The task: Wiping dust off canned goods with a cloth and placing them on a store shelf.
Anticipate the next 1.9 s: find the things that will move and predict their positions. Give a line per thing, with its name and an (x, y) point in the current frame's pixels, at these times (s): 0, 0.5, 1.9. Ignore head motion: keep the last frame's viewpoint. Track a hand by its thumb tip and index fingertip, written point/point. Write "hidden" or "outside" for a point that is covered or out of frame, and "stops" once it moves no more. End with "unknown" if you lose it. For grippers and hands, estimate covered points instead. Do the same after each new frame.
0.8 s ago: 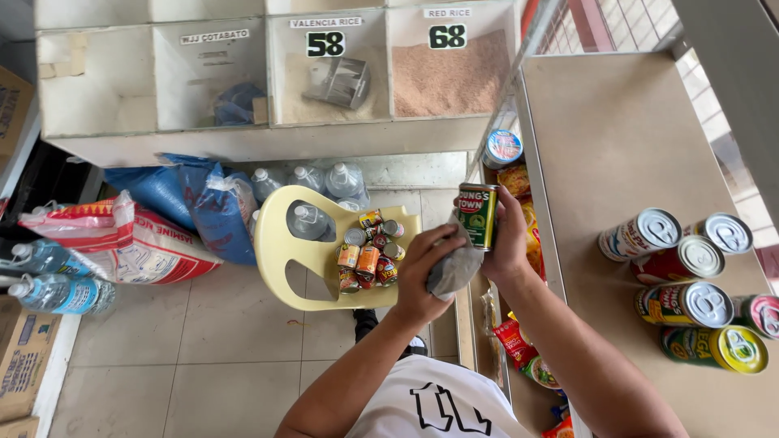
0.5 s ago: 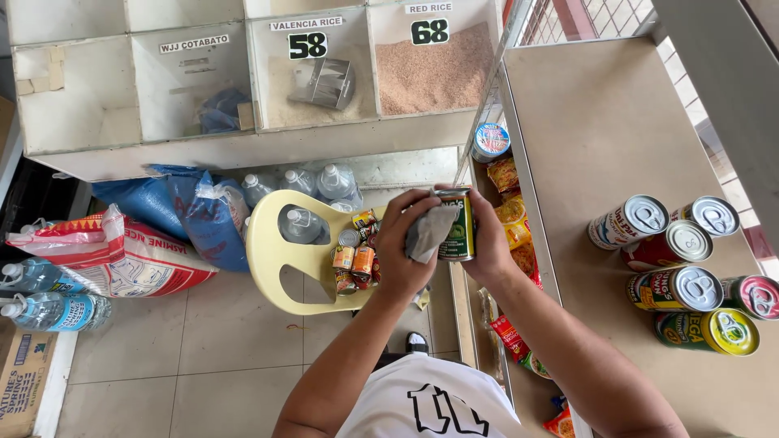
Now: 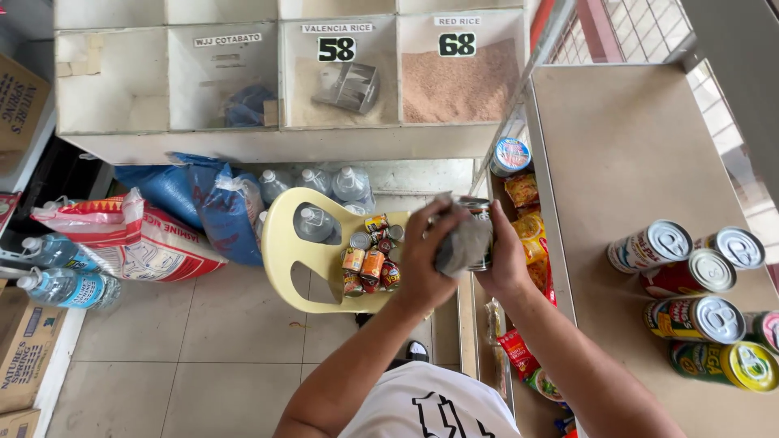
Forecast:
grey wiping cloth: (460, 242) (470, 264) (449, 252)
left hand: (462, 249)/(472, 213) (458, 278)/(476, 231) (448, 253)/(464, 229)

